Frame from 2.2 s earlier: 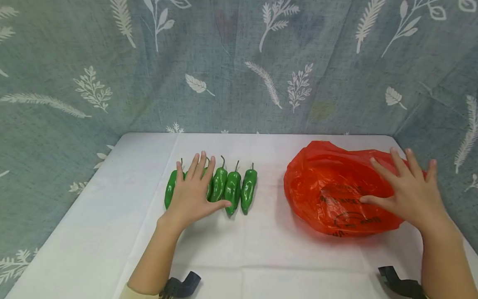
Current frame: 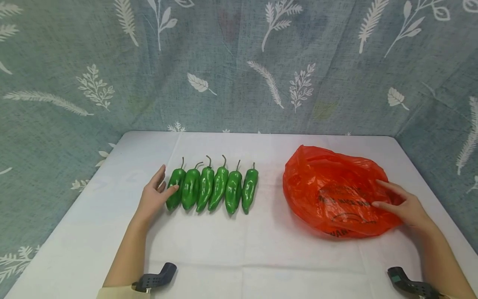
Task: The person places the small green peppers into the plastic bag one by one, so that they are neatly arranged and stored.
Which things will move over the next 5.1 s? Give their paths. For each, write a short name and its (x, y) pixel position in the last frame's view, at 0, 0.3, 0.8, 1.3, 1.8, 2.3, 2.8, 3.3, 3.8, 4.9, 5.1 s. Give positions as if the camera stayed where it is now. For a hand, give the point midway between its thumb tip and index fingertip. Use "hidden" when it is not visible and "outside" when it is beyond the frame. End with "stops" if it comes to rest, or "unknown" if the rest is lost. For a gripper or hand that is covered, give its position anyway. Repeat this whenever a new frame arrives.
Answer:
red plastic bag: (341, 192) (337, 191) (330, 188) (328, 188) stops
small green pepper: (175, 188) (175, 188) (175, 183) (174, 182) (173, 176) (185, 164) (203, 157) (219, 151) (239, 148) (315, 142) (333, 146)
left hand: (162, 175) (164, 177) (166, 178) (164, 178) (163, 173) (177, 162) (195, 156) (211, 150) (231, 146) (306, 141) (322, 145)
right hand: (366, 190) (361, 189) (355, 189) (351, 190) stops

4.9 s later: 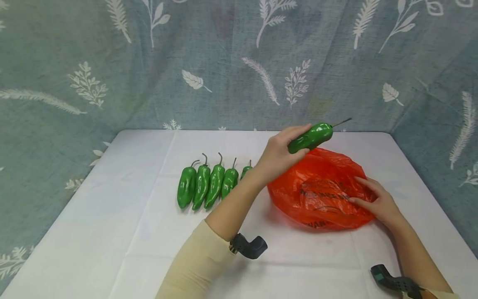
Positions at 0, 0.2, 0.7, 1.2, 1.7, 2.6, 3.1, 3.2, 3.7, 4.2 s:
small green pepper: (309, 139) (326, 143) (334, 161) (314, 169) (310, 173) stops
left hand: (301, 138) (317, 142) (325, 161) (306, 168) (302, 171) (314, 168) (319, 167) (319, 169) (319, 173) (308, 174)

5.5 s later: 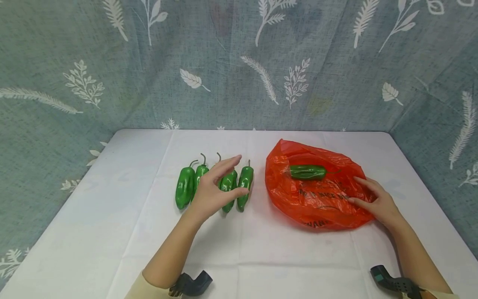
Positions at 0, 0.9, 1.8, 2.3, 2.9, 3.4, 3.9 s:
left hand: (236, 174) (194, 162) (178, 166) (177, 172) (176, 174) (173, 172) unknown

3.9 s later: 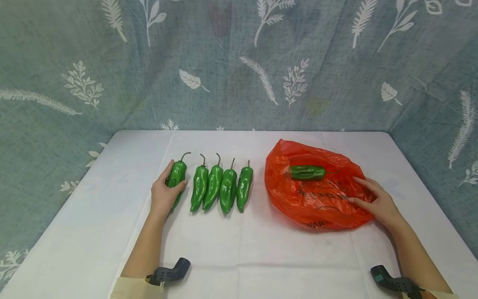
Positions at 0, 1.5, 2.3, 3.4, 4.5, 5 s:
small green pepper: hidden (190, 166) (214, 155) (263, 139) (329, 156) (330, 168)

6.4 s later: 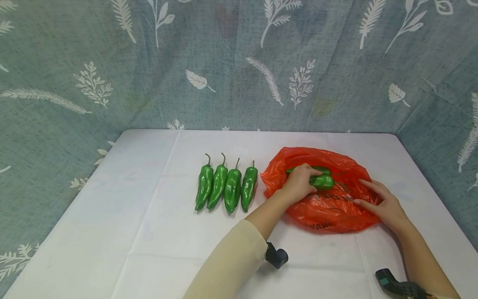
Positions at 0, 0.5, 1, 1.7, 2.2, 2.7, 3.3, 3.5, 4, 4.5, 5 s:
left hand: (310, 181) (311, 179) (315, 176) (322, 173) (326, 176) (320, 180) (293, 181) (283, 180) (260, 178) (237, 171) (212, 164)

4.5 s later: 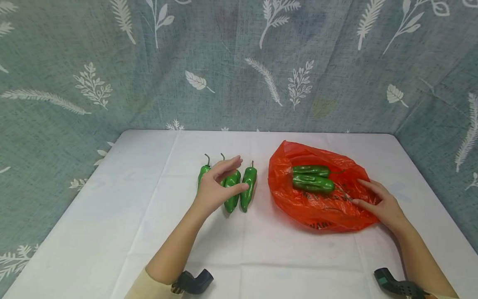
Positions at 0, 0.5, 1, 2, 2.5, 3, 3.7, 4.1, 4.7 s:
small green pepper: (203, 184) (203, 184) (203, 184) (203, 184) (202, 185) (198, 183) (199, 176) (203, 170) (213, 162)
left hand: (236, 172) (212, 164) (199, 163) (195, 171) (195, 175) (194, 174) (194, 168) (197, 163) (209, 155)

